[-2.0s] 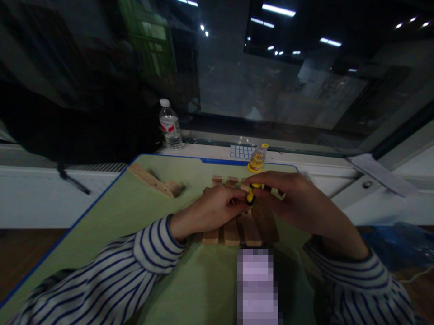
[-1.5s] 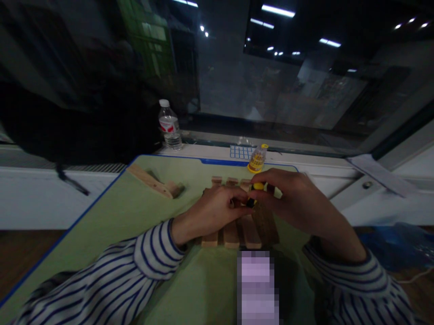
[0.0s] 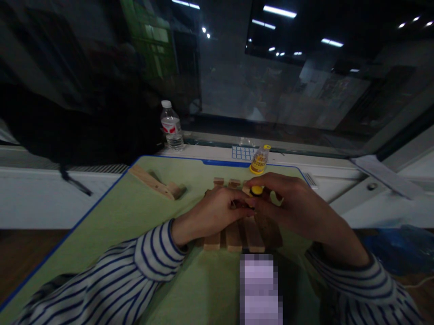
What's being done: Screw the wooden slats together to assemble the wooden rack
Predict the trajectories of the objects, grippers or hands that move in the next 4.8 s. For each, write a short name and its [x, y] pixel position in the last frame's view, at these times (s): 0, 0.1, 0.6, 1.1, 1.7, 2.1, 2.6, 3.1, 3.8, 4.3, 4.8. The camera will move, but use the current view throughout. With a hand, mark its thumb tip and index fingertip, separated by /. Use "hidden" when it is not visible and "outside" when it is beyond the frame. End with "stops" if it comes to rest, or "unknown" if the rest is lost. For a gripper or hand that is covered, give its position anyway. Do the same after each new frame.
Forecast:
yellow and black stubby screwdriver: [256, 192] [256, 191] [256, 195] [258, 194] [256, 196] [258, 195] [258, 193] [255, 197] [258, 197] [251, 203] [255, 199]
left hand: [253, 212]/[256, 210] [252, 211]/[254, 210] [252, 213]/[257, 208] [252, 212]/[257, 212] [250, 212]/[253, 214] [253, 212]/[256, 207] [253, 212]/[256, 209] [249, 212]/[253, 210] [255, 268]/[268, 272] [256, 264]/[269, 267] [256, 264]/[271, 269]
right hand: [251, 201]/[243, 190] [254, 202]/[242, 185] [253, 199]/[239, 191] [250, 201]/[242, 193] [258, 197]/[244, 188] [257, 197]/[253, 196] [253, 201]/[244, 190] [254, 199]/[240, 192] [255, 202]/[246, 193] [252, 204]/[234, 183] [256, 209]/[239, 193]

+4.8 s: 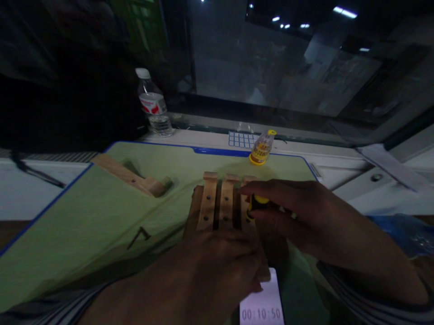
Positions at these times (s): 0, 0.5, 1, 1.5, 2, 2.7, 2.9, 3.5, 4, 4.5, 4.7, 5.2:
left hand: [257, 279]/[274, 283] [258, 265]/[264, 275] [258, 215]/[253, 215] [254, 215]/[264, 220] [258, 216]/[254, 215] [254, 215]/[259, 214] [252, 215]/[253, 217] [258, 215]/[253, 208] [257, 217]/[257, 216] [255, 217]/[259, 217] [257, 218]/[258, 215] [253, 214]/[263, 216]
right hand: [259, 216]/[238, 194] [255, 214]/[245, 198] [257, 217]/[238, 188] [253, 214]/[249, 200] [262, 217]/[236, 192] [255, 207]/[246, 196] [255, 200]/[250, 191] [256, 204]/[248, 198] [268, 205]/[244, 195] [259, 209]/[254, 199] [257, 211]/[247, 194] [259, 206]/[247, 197]

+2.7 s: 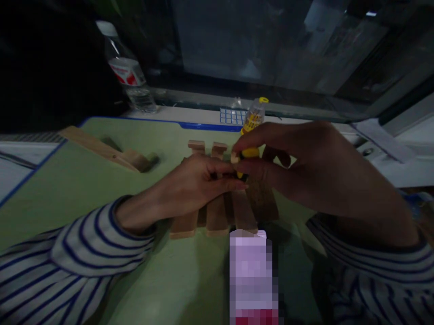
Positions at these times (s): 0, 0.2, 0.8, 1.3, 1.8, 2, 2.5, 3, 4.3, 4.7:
yellow and black stubby screwdriver: [248, 159] [247, 159] [247, 158] [240, 166] [247, 163] [247, 161] [249, 161] [250, 160] [248, 171] [248, 166]
right hand: [240, 169]/[230, 160] [239, 160]/[235, 155] [240, 165]/[232, 161] [254, 167]/[227, 158] [245, 172]/[239, 164] [242, 174]/[232, 159] [245, 169]/[233, 162] [248, 177]/[228, 154] [245, 179]/[229, 169] unknown

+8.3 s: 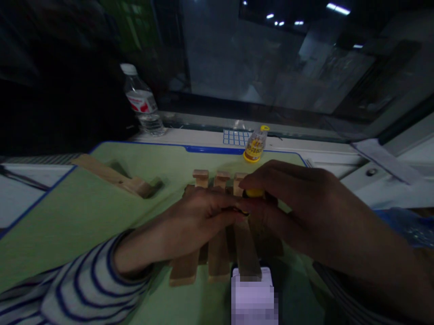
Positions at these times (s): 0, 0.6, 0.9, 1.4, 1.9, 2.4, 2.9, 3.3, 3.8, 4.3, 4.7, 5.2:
yellow and black stubby screwdriver: [253, 194] [244, 203] [250, 197] [255, 193] [257, 195] [255, 195] [247, 207] [249, 202] [252, 198] [252, 196] [247, 201] [248, 199]
left hand: [242, 214]/[250, 227] [247, 218]/[249, 213] [242, 214]/[253, 217] [247, 216]/[253, 214] [243, 214]/[252, 224] [249, 216]/[255, 218] [248, 214]/[249, 212] [242, 211]/[250, 218] [242, 210]/[259, 213] [247, 212]/[257, 209] [246, 213]/[245, 210] [246, 211]/[246, 212]
right hand: [248, 204]/[242, 199] [257, 206]/[228, 198] [256, 203]/[237, 197] [249, 202]/[241, 192] [253, 204]/[238, 195] [243, 205]/[235, 194] [260, 210]/[223, 199] [262, 201]/[236, 200] [261, 199]/[241, 198] [251, 199]/[237, 191] [258, 203]/[230, 190] [256, 198]/[227, 188]

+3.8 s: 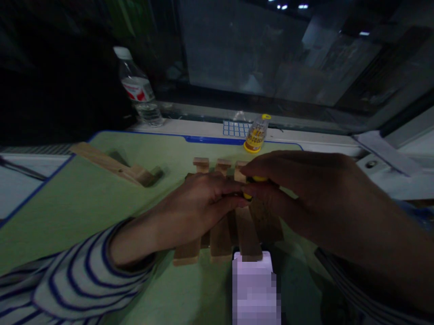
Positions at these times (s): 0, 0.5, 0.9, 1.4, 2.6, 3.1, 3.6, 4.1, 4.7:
yellow and black stubby screwdriver: [254, 185] [253, 183] [248, 187] [250, 186] [258, 182] [258, 177] [252, 189] [256, 186] [255, 181]
left hand: [242, 198]/[259, 202] [248, 200]/[257, 198] [247, 201]/[245, 199] [246, 200]/[246, 201] [244, 201]/[254, 213] [247, 200]/[256, 197] [250, 201]/[251, 199] [248, 200]/[261, 200] [246, 200]/[255, 209]
right hand: [262, 186]/[242, 185] [252, 186]/[238, 178] [260, 189]/[231, 176] [257, 184]/[228, 175] [251, 191]/[246, 181] [252, 186]/[244, 172] [260, 189]/[231, 179] [261, 187]/[247, 181] [259, 190]/[259, 190]

